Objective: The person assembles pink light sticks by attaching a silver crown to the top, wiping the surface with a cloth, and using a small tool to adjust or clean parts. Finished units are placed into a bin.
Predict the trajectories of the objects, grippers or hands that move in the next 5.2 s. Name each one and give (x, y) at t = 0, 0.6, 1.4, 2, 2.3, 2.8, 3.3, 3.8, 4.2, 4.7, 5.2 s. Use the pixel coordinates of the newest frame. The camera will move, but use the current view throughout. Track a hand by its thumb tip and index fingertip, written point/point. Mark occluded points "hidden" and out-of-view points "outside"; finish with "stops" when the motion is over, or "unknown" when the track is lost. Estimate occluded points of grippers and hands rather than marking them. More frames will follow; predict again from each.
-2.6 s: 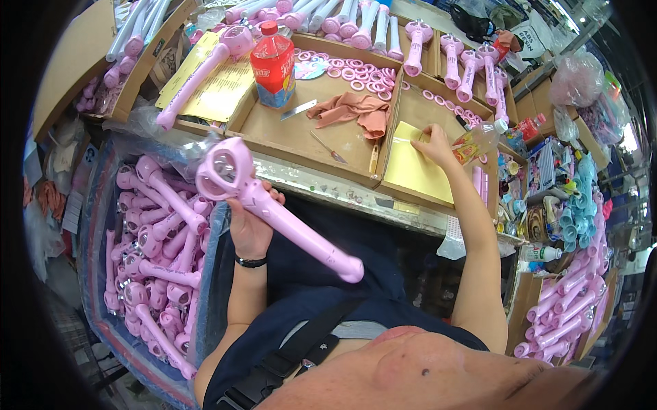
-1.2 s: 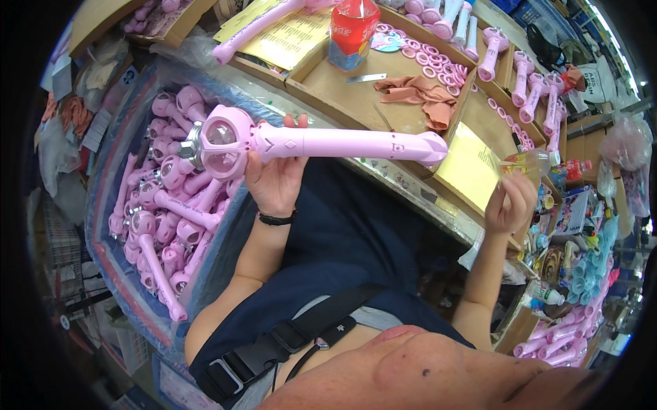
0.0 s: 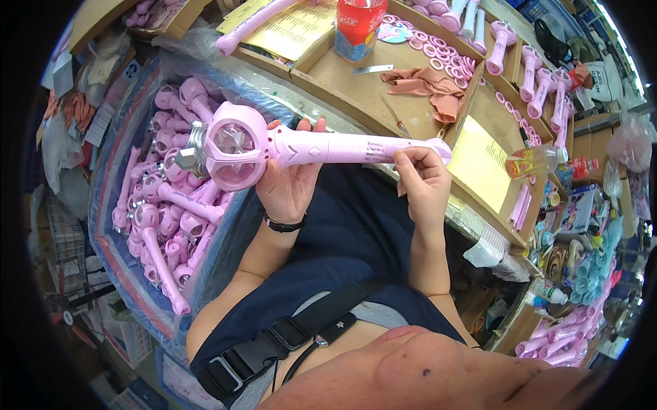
pink light stick with silver crown: (308, 148) (291, 119) (323, 91) (250, 112) (260, 97) (271, 96) (306, 99) (354, 147) (371, 150) (432, 115) (369, 164)
left hand: (268, 164)/(275, 121) (226, 134)/(269, 70) (331, 117)/(350, 151) (229, 90)/(246, 92) (252, 98)/(266, 82) (265, 98)/(270, 85) (341, 145)/(335, 114) (367, 165)/(368, 130) (382, 177)/(362, 130) (376, 170)/(369, 127) (358, 186)/(393, 152)
right hand: (399, 154)/(399, 155) (391, 192)/(408, 147) (341, 217)/(344, 185) (365, 194)/(378, 165) (340, 177)/(367, 134) (380, 160)/(337, 176) (341, 206)/(346, 167) (348, 213)/(361, 195) (345, 219)/(351, 199) (375, 204)/(376, 181) (371, 257)/(365, 237)

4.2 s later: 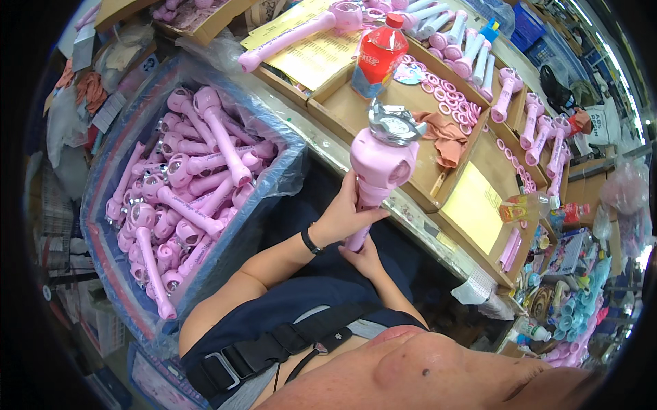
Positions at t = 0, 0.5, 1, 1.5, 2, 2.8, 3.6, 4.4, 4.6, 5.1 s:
pink light stick with silver crown: (374, 187) (435, 158) (372, 200) (368, 205) (362, 204) (344, 179) (342, 209) stops
salmon wiping cloth: (443, 136) (443, 136) (443, 136) (443, 136) (443, 136) (443, 136) (430, 129) (447, 131) (459, 103) (397, 19)
left hand: (383, 214)/(369, 167) (378, 207)/(376, 165) (363, 221)/(397, 192) (351, 225)/(391, 195) (344, 222)/(386, 193) (331, 138)/(375, 159) (336, 163)/(371, 194) (339, 166)/(373, 192) stops
right hand: (340, 249)/(348, 230) (373, 238)/(376, 216) (362, 288)/(359, 269) (365, 292)/(359, 273) (365, 292)/(360, 275) (340, 258)/(342, 247) (448, 135)/(452, 131) (459, 102)/(459, 104) (486, 73)/(481, 72) (391, 18)/(397, 12)

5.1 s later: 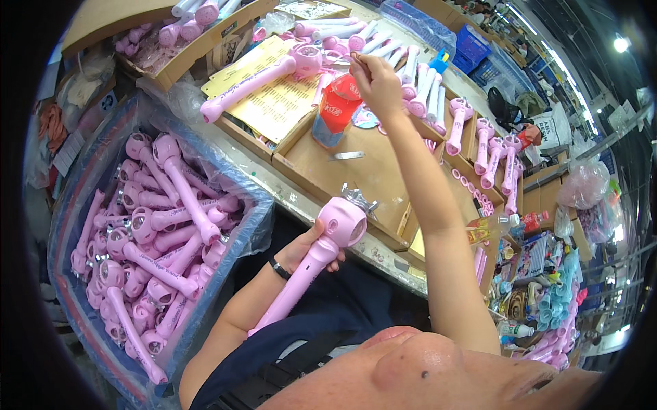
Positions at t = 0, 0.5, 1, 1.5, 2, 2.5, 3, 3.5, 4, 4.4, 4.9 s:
pink light stick with silver crown: (316, 260) (318, 258) (317, 258) (322, 261) (320, 264) (320, 264) (319, 264) (319, 263) (320, 264) (303, 240) (326, 198)
salmon wiping cloth: (361, 68) (386, 154) (382, 80) (402, 198) (365, 214) (362, 219) (343, 232) (343, 234) (355, 202) (390, 192) (394, 175)
red-labelled plastic bottle: (338, 107) (385, 107) (344, 113) (337, 116) stops
left hand: (312, 217)/(345, 238) (317, 218)/(348, 236) (316, 219)/(346, 235) (316, 219)/(348, 236) (317, 223)/(347, 238) (319, 224)/(346, 238) (318, 221)/(345, 236) (310, 214)/(348, 236) (321, 218)/(345, 239) (273, 205)/(317, 207) (274, 190)/(328, 168)
right hand: (354, 66)/(360, 59) (422, 115)/(406, 110) (373, 76)/(383, 69) (415, 162)/(414, 140) (367, 233)/(359, 216) (358, 235)/(351, 221) (340, 252)/(338, 232) (347, 246)/(343, 230) (362, 226)/(360, 206) (396, 176)/(414, 149) (330, 295)/(333, 268)

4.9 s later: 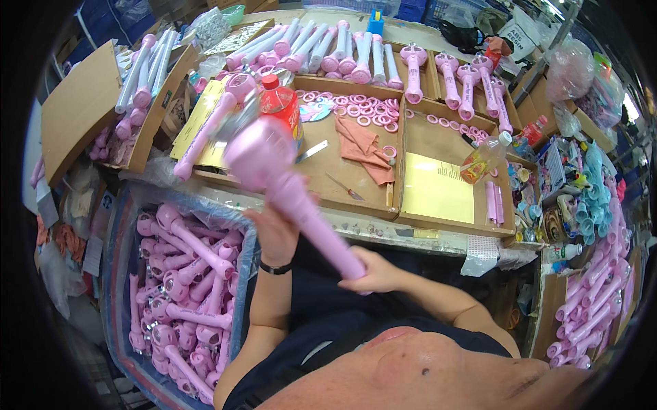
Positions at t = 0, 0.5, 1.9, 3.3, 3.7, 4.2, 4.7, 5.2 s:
pink light stick with silver crown: (295, 200) (436, 60) (429, 69) stops
pink light stick with silver crown: (183, 367) (183, 367) (183, 367) (334, 215) (333, 208) (350, 188) (351, 193) (371, 212)
salmon wiping cloth: (364, 149) (364, 149) (364, 149) (398, 133) (344, 222) (312, 205) (351, 229) (370, 216)
left hand: (237, 213)/(285, 173) (304, 280)/(300, 270) (295, 373)/(304, 356) (349, 261)/(342, 238) (356, 262)/(348, 235) (355, 256)/(332, 222) (364, 262)/(338, 226) (368, 284)/(374, 252)
right hand: (339, 285)/(336, 259) (422, 77)/(430, 79) (425, 326)/(409, 331) (403, 81)/(404, 82) (348, 217)/(348, 182) (343, 188)/(352, 173) (355, 204)/(373, 185) (392, 177)/(361, 163)

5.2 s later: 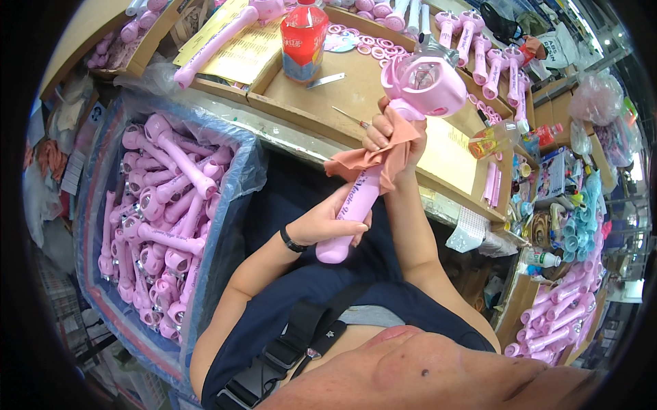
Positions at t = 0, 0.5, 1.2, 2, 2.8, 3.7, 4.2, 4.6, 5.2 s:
pink light stick with silver crown: (385, 149) (374, 119) (258, 164) (252, 166) (291, 192) (327, 206) (323, 208) (319, 214) (322, 213)
salmon wiping cloth: (378, 156) (327, 206) (342, 224) (361, 203) (356, 174) (378, 188) (378, 188) (369, 200) (352, 207)
left hand: (360, 228)/(371, 196) (297, 186)/(306, 164) (193, 163)/(240, 110) (172, 151)/(205, 132) (289, 140)/(318, 154) (304, 162)/(348, 197) (342, 192)/(336, 174) (308, 168)/(352, 176) (333, 177)/(341, 164)
right hand: (412, 120)/(383, 98) (314, 194)/(322, 175) (367, 196)/(357, 198) (373, 220)/(364, 184) (351, 176)/(351, 156) (376, 163)/(399, 117) (373, 141)/(371, 119) (374, 154)/(367, 124) (361, 164)/(380, 124)

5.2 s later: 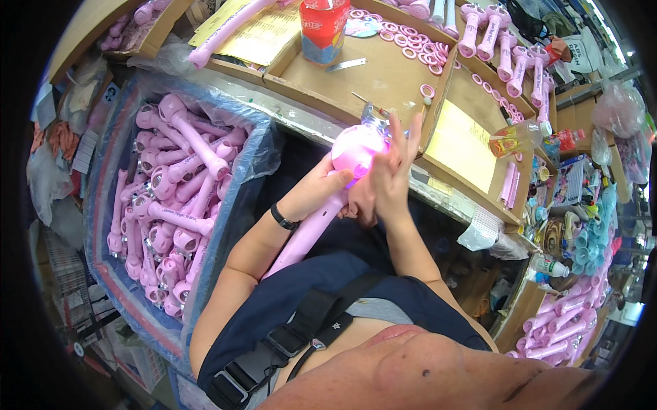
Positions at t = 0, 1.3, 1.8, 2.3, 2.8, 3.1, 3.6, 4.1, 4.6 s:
pink light stick with silver crown: (333, 203) (339, 197) (347, 202) (343, 203) (347, 204) (346, 205) (339, 205) (334, 196) (286, 154)
salmon wiping cloth: (363, 200) (384, 203) (382, 202) (366, 210) (372, 208) (372, 204) (373, 219) (385, 221) (413, 90)
left hand: (348, 165)/(357, 152) (357, 199)/(332, 135) (363, 213)/(337, 144) (354, 222)/(341, 150) (358, 227)/(349, 153) (355, 228)/(347, 156) (344, 226)/(339, 150) (347, 207)/(347, 165) (255, 132)/(308, 135)
right hand: (377, 153)/(400, 113) (415, 134)/(418, 109) (398, 132)/(410, 103) (378, 153)/(386, 121) (385, 144)/(387, 124) (383, 152)/(379, 135) (411, 158)/(395, 136) (384, 176)/(379, 153) (405, 50)/(434, 27)

